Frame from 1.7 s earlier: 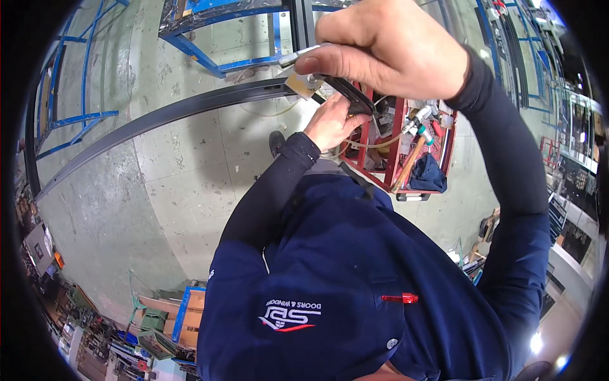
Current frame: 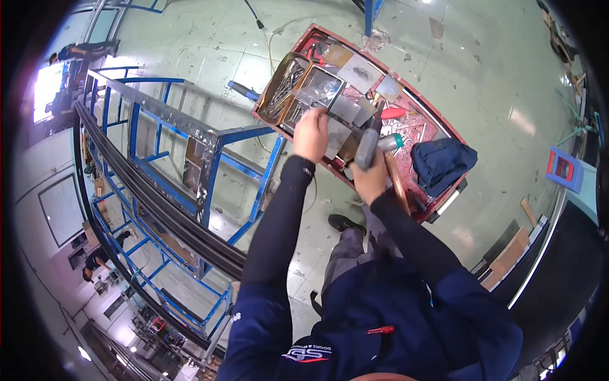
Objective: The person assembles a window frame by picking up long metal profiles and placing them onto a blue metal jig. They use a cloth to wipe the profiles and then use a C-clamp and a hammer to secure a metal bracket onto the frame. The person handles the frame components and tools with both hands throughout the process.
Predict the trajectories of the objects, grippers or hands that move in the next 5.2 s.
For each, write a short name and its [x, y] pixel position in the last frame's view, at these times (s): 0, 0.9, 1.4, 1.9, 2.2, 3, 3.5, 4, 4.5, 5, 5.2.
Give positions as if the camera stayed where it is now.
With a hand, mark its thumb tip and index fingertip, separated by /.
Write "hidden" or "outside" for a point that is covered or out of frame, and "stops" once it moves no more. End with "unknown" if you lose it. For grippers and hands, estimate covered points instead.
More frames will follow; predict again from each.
gray pneumatic screwdriver: [367, 146] [382, 170] [373, 174] [382, 172] [382, 172] [380, 177] [376, 181] stops
left hand: [324, 117]/[323, 113] [331, 93]/[325, 92] [330, 93]/[326, 91] [307, 98]/[309, 90] [302, 105]/[308, 93] [321, 91]/[321, 88] [330, 92]/[327, 87] [320, 85]/[319, 80] [325, 87]/[320, 85] [327, 91]/[318, 90] [329, 92]/[319, 90]
right hand: [354, 160]/[367, 145] [366, 190]/[374, 173] [358, 199]/[366, 181] [367, 196]/[375, 179] [367, 198]/[373, 180] [366, 203]/[372, 185] [364, 206]/[369, 187] stops

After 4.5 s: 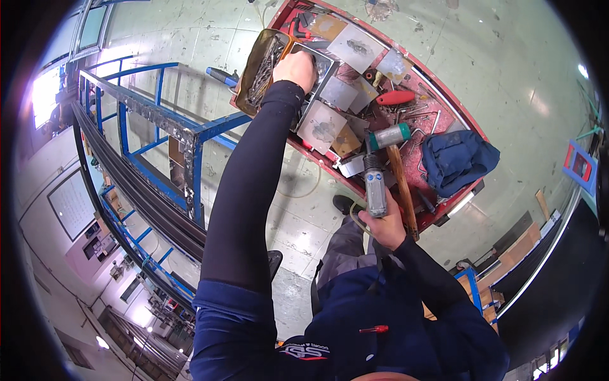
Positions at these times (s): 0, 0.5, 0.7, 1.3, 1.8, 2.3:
left hand: [314, 67]/[308, 65] [317, 73]/[307, 71] [319, 73]/[307, 72] [298, 52]/[295, 65] [304, 48]/[306, 63] [314, 69]/[310, 68]

